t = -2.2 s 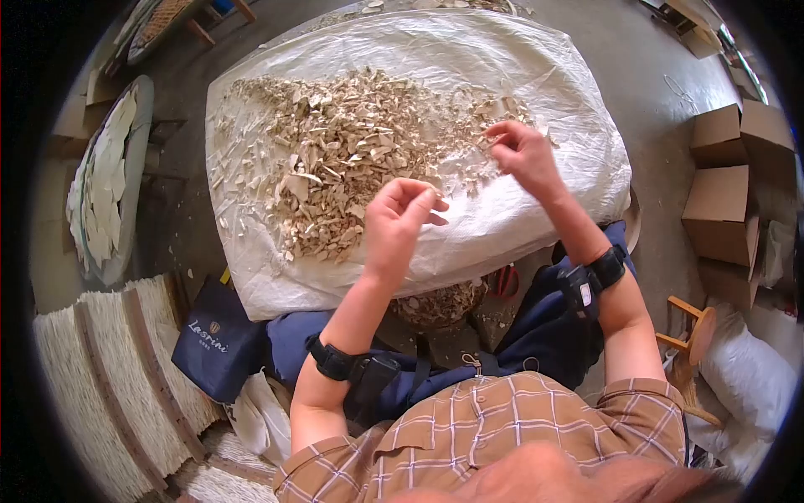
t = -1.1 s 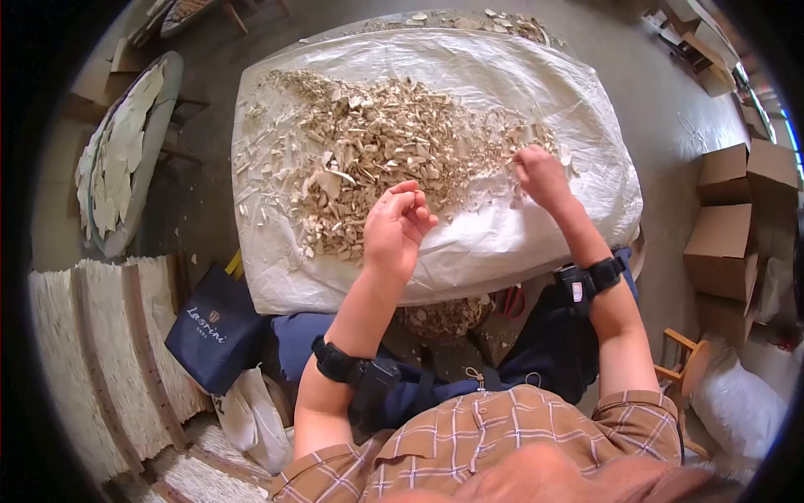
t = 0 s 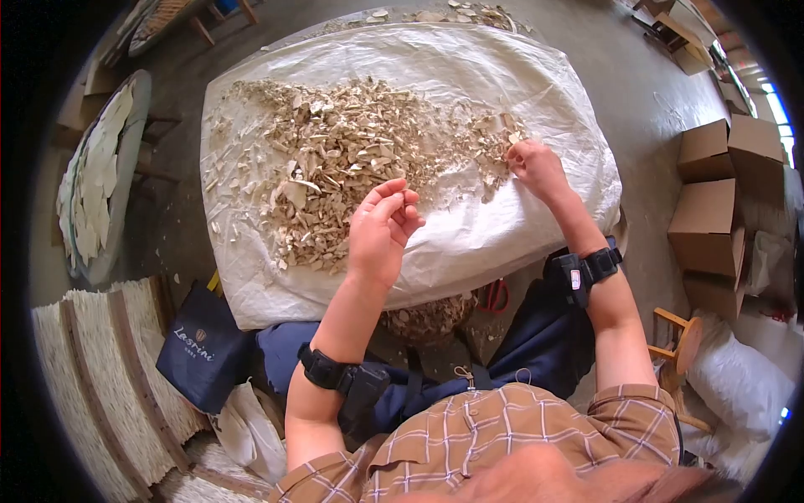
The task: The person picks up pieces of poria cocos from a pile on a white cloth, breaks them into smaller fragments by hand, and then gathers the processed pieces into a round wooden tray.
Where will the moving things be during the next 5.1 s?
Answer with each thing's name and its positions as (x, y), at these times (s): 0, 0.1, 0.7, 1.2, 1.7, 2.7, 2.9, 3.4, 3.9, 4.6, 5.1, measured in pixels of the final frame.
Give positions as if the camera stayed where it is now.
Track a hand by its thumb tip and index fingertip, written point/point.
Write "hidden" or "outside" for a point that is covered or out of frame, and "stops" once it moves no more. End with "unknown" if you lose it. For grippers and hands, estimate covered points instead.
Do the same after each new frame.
left hand: (397, 195)/(401, 182) (397, 195)/(403, 182) (410, 199)/(416, 187) (432, 206)/(453, 205) (376, 191)/(392, 192) (374, 191)/(389, 191) (373, 192)/(387, 192) (367, 191)/(383, 192) (364, 190)/(379, 190) (358, 185)/(372, 182) (371, 182)/(384, 183)
right hand: (516, 163)/(514, 163) (516, 165)/(515, 165) (519, 154)/(518, 152) (457, 219)/(457, 214) (464, 184)/(459, 178) (509, 141)/(502, 134) (478, 143)/(460, 119) (496, 143)/(492, 130) (504, 136)/(496, 129) (530, 153)/(526, 150) (533, 161)/(528, 157)

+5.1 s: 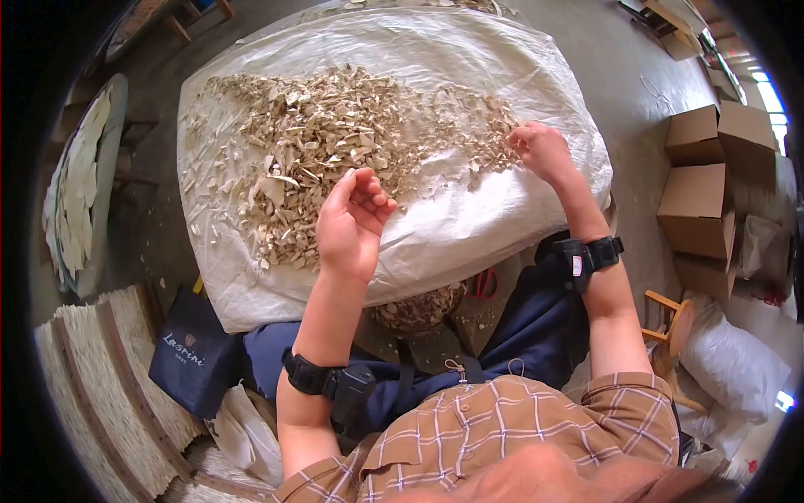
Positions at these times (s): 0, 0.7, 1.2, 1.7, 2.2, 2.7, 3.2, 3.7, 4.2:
left hand: (350, 174)/(365, 175) (351, 175)/(366, 177) (348, 174)/(364, 174) (315, 169)/(328, 167) (249, 171)/(261, 155) (196, 189)/(179, 168) (360, 187)/(376, 181) (324, 189)/(340, 186) (328, 186)/(343, 183)
right hand: (521, 146)/(515, 142) (510, 138)/(502, 125) (530, 141)/(523, 133) (422, 199)/(418, 192) (473, 152)/(474, 155) (394, 204)/(395, 200) (401, 185)/(403, 179) (409, 180)/(410, 180) (411, 176)/(412, 176)

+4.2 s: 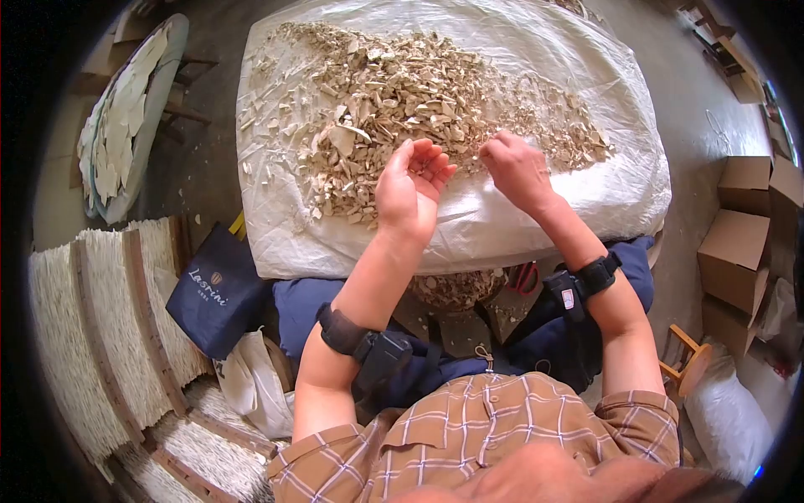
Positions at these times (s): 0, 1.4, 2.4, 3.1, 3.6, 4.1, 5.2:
small tan poria chip: hidden hidden hidden hidden hidden (601, 135) (522, 185)
left hand: (408, 145)/(424, 145) (443, 154)/(455, 151) (437, 154)/(454, 157) (477, 165)/(476, 170) (481, 206)/(470, 199) (511, 196)/(509, 195) (518, 191)/(511, 191)
right hand: (489, 155)/(489, 154) (494, 174)/(496, 175) (521, 169)/(516, 165) (590, 144)/(590, 142) (607, 147)/(604, 144) (606, 136)/(601, 134) (530, 188)/(524, 181)

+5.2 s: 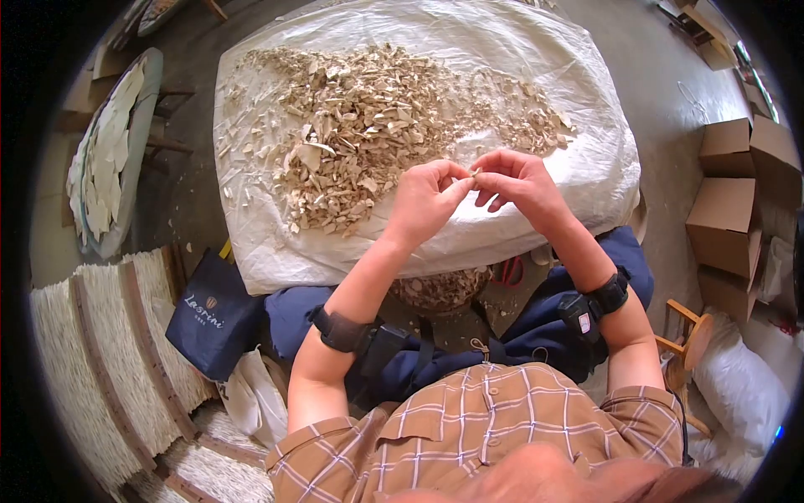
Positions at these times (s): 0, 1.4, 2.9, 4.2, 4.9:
handful of dark poria scraps: hidden hidden (297, 185) (366, 154) (400, 169)
left hand: (471, 181)/(466, 183) (476, 178)/(471, 177) (285, 176)/(287, 177) (359, 141)/(367, 127) (393, 151)/(402, 147)
right hand: (482, 176)/(476, 171) (486, 179)/(485, 192) (405, 84)/(412, 65) (472, 122)/(471, 119) (472, 110)/(476, 111)

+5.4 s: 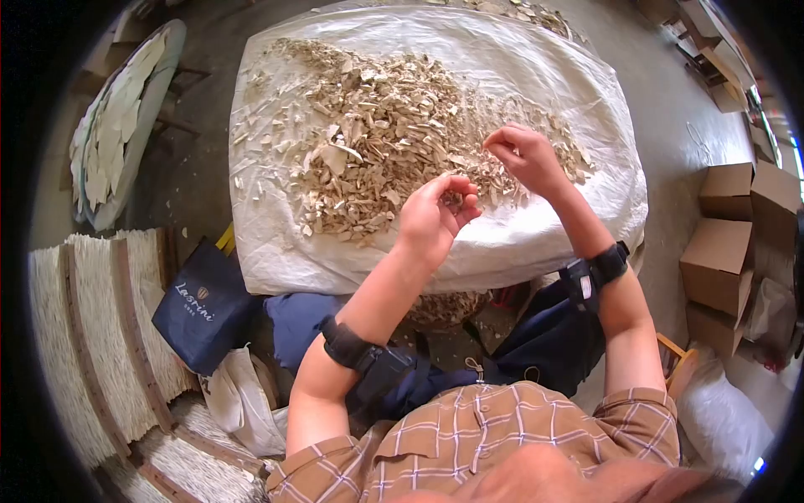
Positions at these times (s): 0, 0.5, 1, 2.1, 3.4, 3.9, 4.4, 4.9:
left hand: (443, 177)/(462, 180) (442, 177)/(458, 183) (452, 185)/(470, 186) (442, 178)/(456, 187) (492, 221)/(497, 227) (498, 222)/(503, 222) (490, 221)/(493, 237) (460, 196)/(469, 203)
right hand: (492, 148)/(489, 146) (490, 142)/(493, 139) (480, 189)/(473, 186) (510, 153)/(508, 155) (508, 232)/(520, 226) (506, 219)/(502, 220) (527, 186)/(513, 192) (539, 152)/(526, 139)

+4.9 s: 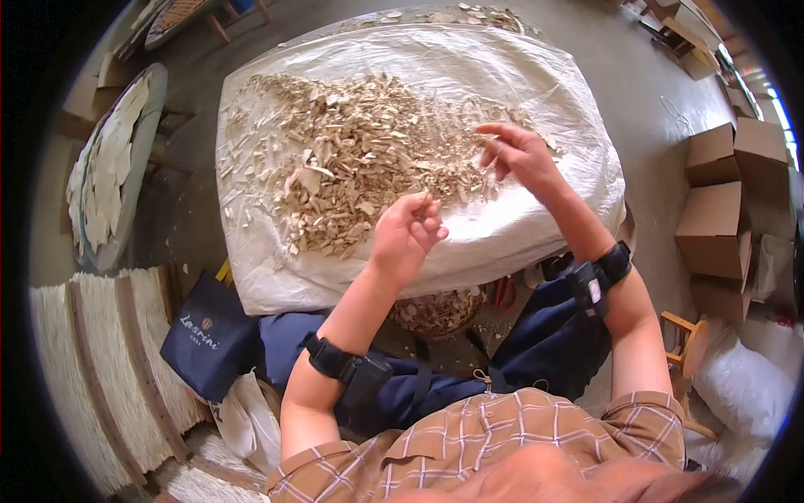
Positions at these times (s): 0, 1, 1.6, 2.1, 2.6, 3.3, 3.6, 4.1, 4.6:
brown-skinned poria piece: hidden (510, 137) (467, 184) (467, 198) (462, 179) (460, 189) (459, 188) (453, 189) (467, 177)
left hand: (418, 194)/(427, 199) (436, 195)/(447, 199) (449, 179)/(451, 179) (454, 188)/(457, 187) (449, 184)/(459, 196) (458, 191)/(460, 211) (454, 188)/(461, 208) (452, 193)/(461, 203) (462, 177)/(464, 193)
right hand: (491, 141)/(477, 132) (519, 140)/(519, 141) (480, 180)/(466, 164) (474, 191)/(470, 198) (472, 171)/(468, 176) (469, 189)/(470, 188) (468, 191)/(469, 190) (465, 189)/(464, 190) (475, 165)/(468, 175)

